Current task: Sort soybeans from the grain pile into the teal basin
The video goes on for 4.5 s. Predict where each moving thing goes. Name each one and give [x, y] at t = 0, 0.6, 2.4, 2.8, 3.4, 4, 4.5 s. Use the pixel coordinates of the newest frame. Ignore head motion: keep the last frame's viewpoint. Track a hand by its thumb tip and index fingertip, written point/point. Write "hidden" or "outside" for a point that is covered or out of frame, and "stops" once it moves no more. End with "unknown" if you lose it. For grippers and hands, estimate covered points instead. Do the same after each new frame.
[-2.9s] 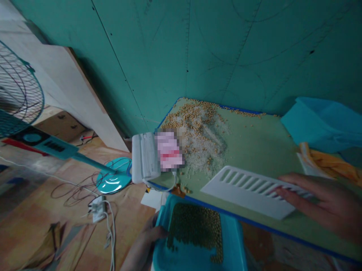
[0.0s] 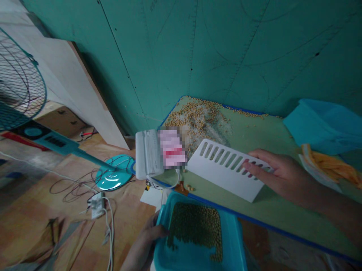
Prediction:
white slotted plastic scraper: [227, 169] [228, 171] [244, 179] [245, 163] [247, 173] [249, 182] [255, 190]
left hand: [169, 233]/[176, 215] [169, 234]/[178, 205] [167, 237]/[174, 209] [167, 240]/[172, 220] [168, 237]/[174, 215] [171, 237]/[178, 208] [173, 235]/[181, 201]
right hand: [245, 168]/[242, 169] [247, 172]/[241, 169] [278, 186]/[270, 181] [270, 169]/[264, 167] [273, 178]/[265, 173] [281, 191]/[273, 184] [286, 199]/[280, 195]

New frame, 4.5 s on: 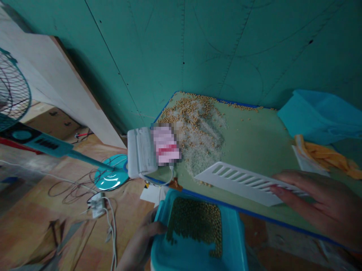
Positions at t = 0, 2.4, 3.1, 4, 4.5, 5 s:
white slotted plastic scraper: [246, 183] hidden [222, 164] [227, 179] [223, 180] [220, 181]
teal basin holding beans: [198, 232] [199, 234] [193, 234] [191, 233] [190, 232] [193, 236]
left hand: [168, 231]/[176, 197] [168, 231]/[177, 198] [163, 232]/[171, 197] [161, 231]/[171, 209] [160, 231]/[167, 213] [164, 229]/[171, 209]

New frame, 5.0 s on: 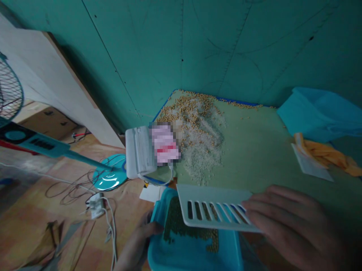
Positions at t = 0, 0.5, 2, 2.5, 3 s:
white slotted plastic scraper: [221, 180] [218, 181] [247, 149] [224, 156] [250, 154]
teal basin holding beans: [193, 236] [194, 230] [198, 231] stops

